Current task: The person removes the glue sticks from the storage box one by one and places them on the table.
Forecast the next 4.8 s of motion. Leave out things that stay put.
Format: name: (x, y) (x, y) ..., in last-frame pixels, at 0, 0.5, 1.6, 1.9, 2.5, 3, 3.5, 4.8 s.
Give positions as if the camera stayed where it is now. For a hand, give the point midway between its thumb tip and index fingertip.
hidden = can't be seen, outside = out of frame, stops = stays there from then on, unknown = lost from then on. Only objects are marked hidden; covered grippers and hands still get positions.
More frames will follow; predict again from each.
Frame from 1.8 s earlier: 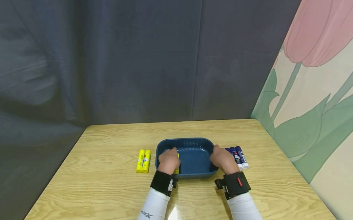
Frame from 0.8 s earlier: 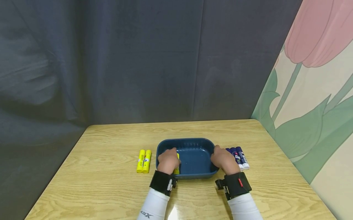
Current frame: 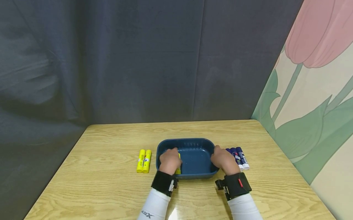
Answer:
yellow glue stick: (179, 164) (179, 164) (179, 163) (178, 161) (172, 156) (156, 150) (137, 151) (134, 160)
left hand: (183, 157) (184, 158) (184, 157) (184, 155) (178, 147) (161, 141) (142, 142) (138, 152)

